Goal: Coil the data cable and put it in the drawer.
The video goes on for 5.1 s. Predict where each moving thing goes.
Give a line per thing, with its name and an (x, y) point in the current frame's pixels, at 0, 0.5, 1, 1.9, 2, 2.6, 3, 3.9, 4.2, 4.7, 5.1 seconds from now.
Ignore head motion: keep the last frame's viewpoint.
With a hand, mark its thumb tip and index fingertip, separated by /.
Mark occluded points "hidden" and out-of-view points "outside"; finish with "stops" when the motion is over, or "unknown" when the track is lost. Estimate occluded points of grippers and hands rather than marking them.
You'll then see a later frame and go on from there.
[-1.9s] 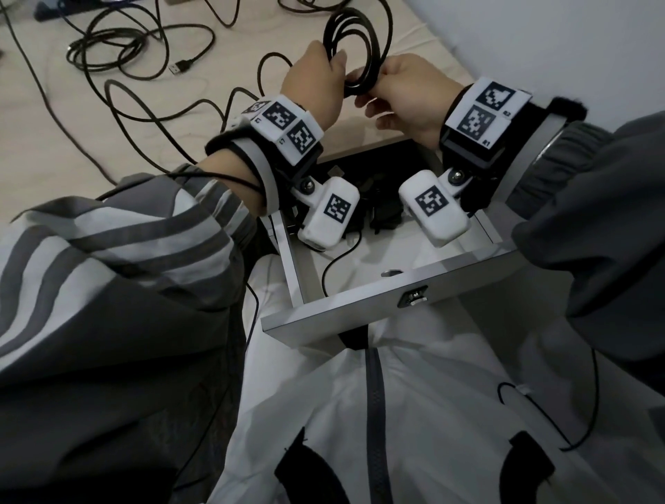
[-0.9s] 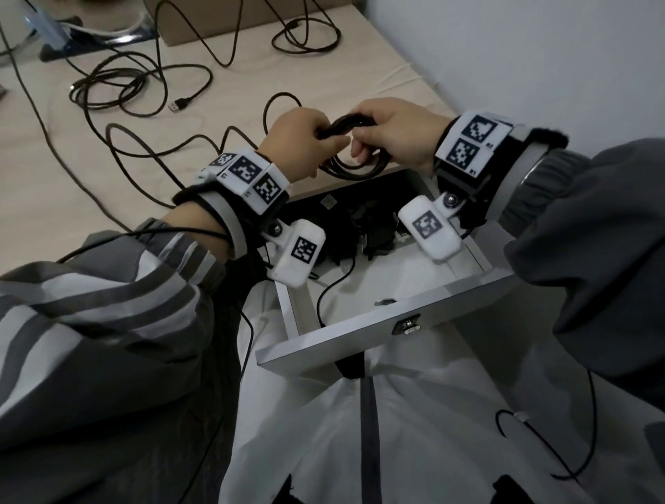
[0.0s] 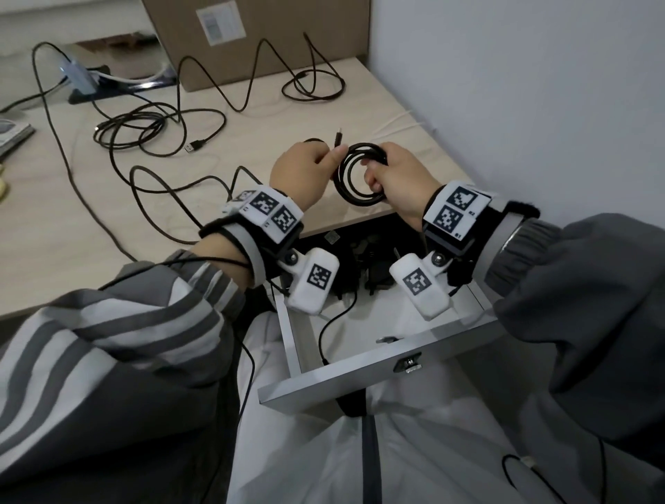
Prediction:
black data cable: (361, 175) (353, 188) (349, 200) (343, 210) (342, 206) (396, 126) (438, 122) (399, 134) (375, 128) (369, 127) (361, 158)
left hand: (341, 140)/(327, 174) (353, 170)/(342, 170) (328, 184)/(334, 173) (332, 189)/(332, 158) (333, 187)/(332, 156) (284, 158)/(269, 155) (203, 153)/(183, 169) (363, 106)/(355, 137) (368, 125)/(364, 136) (351, 87)/(359, 124) (360, 109)/(353, 137)
right hand: (370, 160)/(363, 160) (357, 178)/(349, 180) (341, 146)/(338, 176) (330, 182)/(339, 198) (332, 180)/(332, 187) (411, 106)/(403, 113) (459, 100)/(451, 102) (417, 113)/(406, 105) (399, 109)/(390, 101) (383, 113)/(371, 119) (364, 139)/(368, 135)

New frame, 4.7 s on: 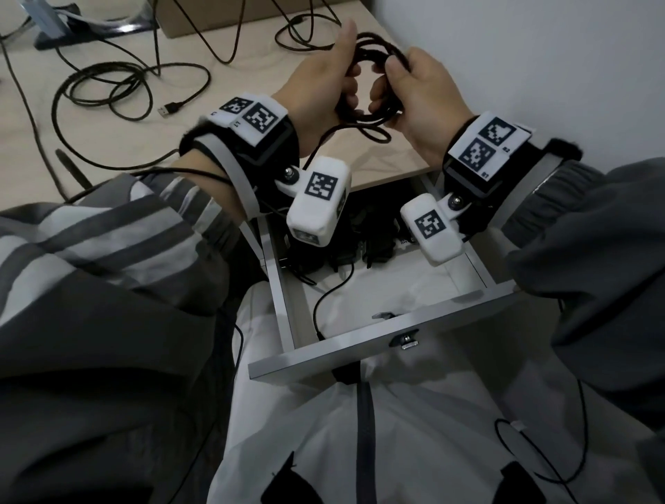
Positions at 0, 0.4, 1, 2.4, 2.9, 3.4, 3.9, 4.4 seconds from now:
black data cable: (372, 80) (362, 117) (372, 80) (292, 131) (285, 92) (277, 114) (277, 160) (276, 147)
left hand: (352, 28)/(361, 75) (362, 57)/(354, 91) (369, 99)/(365, 106) (277, 84)/(290, 121) (239, 140)/(249, 130) (253, 109)/(262, 118) (262, 133)/(270, 142) (273, 119)/(267, 124)
right hand: (389, 62)/(375, 70) (366, 94)/(371, 91) (393, 84)/(386, 92) (291, 143)/(304, 132) (283, 112)/(298, 108) (273, 123)/(282, 128) (265, 135)/(272, 121) (285, 125)/(286, 134)

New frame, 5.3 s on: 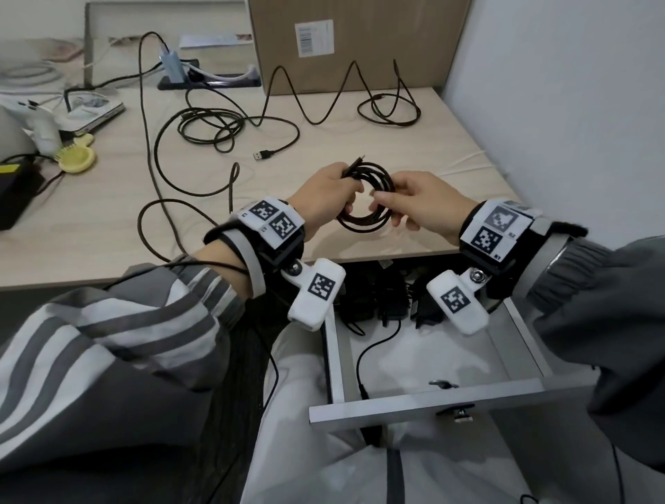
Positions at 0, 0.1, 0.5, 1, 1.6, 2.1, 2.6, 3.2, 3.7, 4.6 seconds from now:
black data cable: (365, 197) (366, 206) (368, 221) (371, 198) (364, 153) (364, 161) (363, 206) (440, 169) (539, 229) (517, 262)
left hand: (356, 186)/(359, 185) (358, 189)/(363, 193) (363, 201)/(365, 204) (369, 195)/(364, 184) (365, 155)/(366, 172) (348, 137)/(352, 158) (364, 173)/(359, 196) (358, 200)/(337, 218) (270, 218)/(240, 240) (276, 244)/(256, 246)
right hand: (374, 193)/(373, 198) (371, 170)/(370, 197) (364, 177)/(376, 214) (383, 170)/(381, 191) (389, 152)/(378, 162) (379, 170)/(364, 180) (369, 195)/(365, 192) (451, 163)/(453, 167) (545, 236)/(542, 228) (532, 273)/(520, 274)

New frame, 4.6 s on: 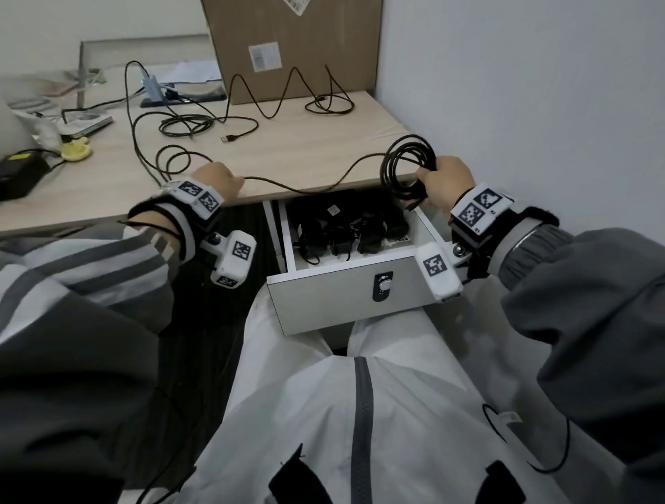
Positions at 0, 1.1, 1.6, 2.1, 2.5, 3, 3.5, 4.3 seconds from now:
black data cable: (407, 167) (379, 208) (373, 211) (371, 202) (366, 199) (360, 214) (363, 201) (372, 205)
left hand: (239, 178)/(224, 187) (378, 172)/(381, 198) (368, 170)/(360, 198) (358, 164)/(358, 194) (347, 161)/(355, 191) (359, 171)/(357, 202) (362, 186)/(363, 206) (369, 217)/(363, 192)
right hand: (418, 173)/(414, 179) (398, 187)/(393, 185) (391, 197)/(379, 193) (394, 184)/(390, 188) (385, 189)/(387, 192) (373, 212)/(371, 206) (378, 207)/(371, 207) (380, 218)/(381, 220)

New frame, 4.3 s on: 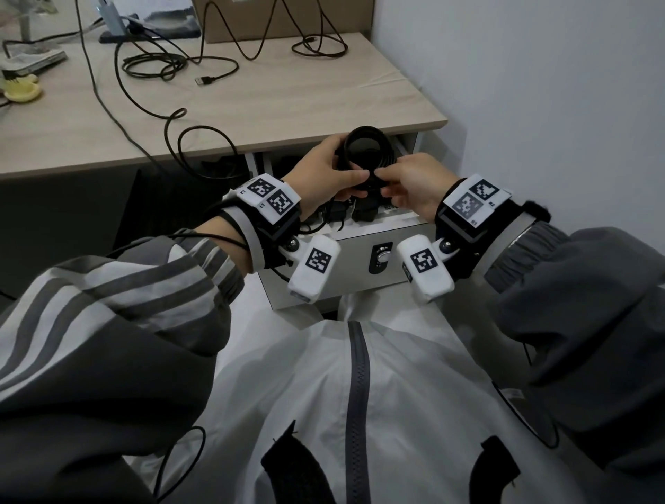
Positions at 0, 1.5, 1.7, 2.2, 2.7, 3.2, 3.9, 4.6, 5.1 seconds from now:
black data cable: (367, 158) (380, 149) (374, 135) (355, 149) (355, 156) (358, 147) (353, 156) (360, 147) (358, 187)
left hand: (364, 171)/(358, 142) (364, 192)/(347, 205) (362, 148)/(356, 185) (341, 134)/(350, 158) (341, 138)/(344, 156) (356, 142)/(353, 161) (355, 150)/(347, 160) (365, 128)/(361, 148) (350, 173)/(344, 191)
right hand: (376, 173)/(377, 174) (399, 127)/(389, 139) (395, 117)/(385, 131) (366, 147)/(361, 149) (349, 167)/(362, 143) (377, 128)/(380, 151) (368, 142)/(370, 165) (371, 131)/(373, 167) (346, 133)/(347, 168)

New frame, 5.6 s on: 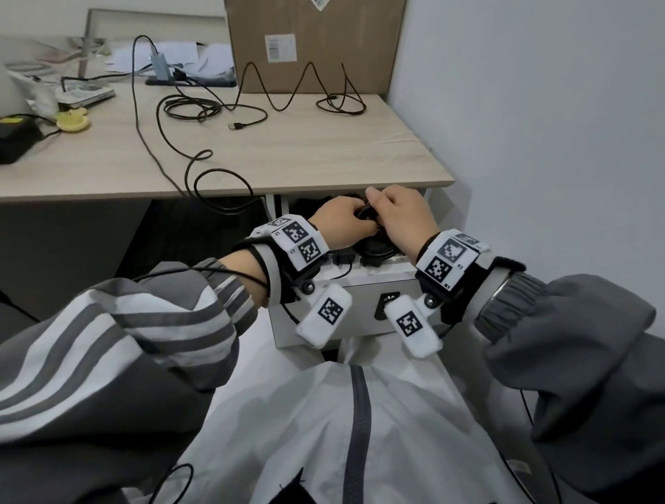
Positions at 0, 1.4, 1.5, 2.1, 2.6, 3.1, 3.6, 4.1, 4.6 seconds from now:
black data cable: (374, 231) (377, 229) (380, 221) (379, 220) (364, 239) (376, 191) (407, 168) (376, 165) (358, 172)
left hand: (373, 227)/(363, 233) (395, 209)/(392, 227) (391, 217)/(388, 227) (382, 194)/(375, 216) (373, 220)/(360, 237) (367, 236)/(355, 228) (337, 188)/(349, 208) (372, 197)/(376, 193) (347, 174)/(353, 180)
right hand: (369, 186)/(380, 214) (371, 179)/(371, 226) (385, 173)/(386, 213) (397, 177)/(380, 215) (370, 232)/(364, 227) (387, 184)/(383, 191) (415, 179)/(413, 180) (382, 183)/(378, 184) (355, 193)/(349, 190)

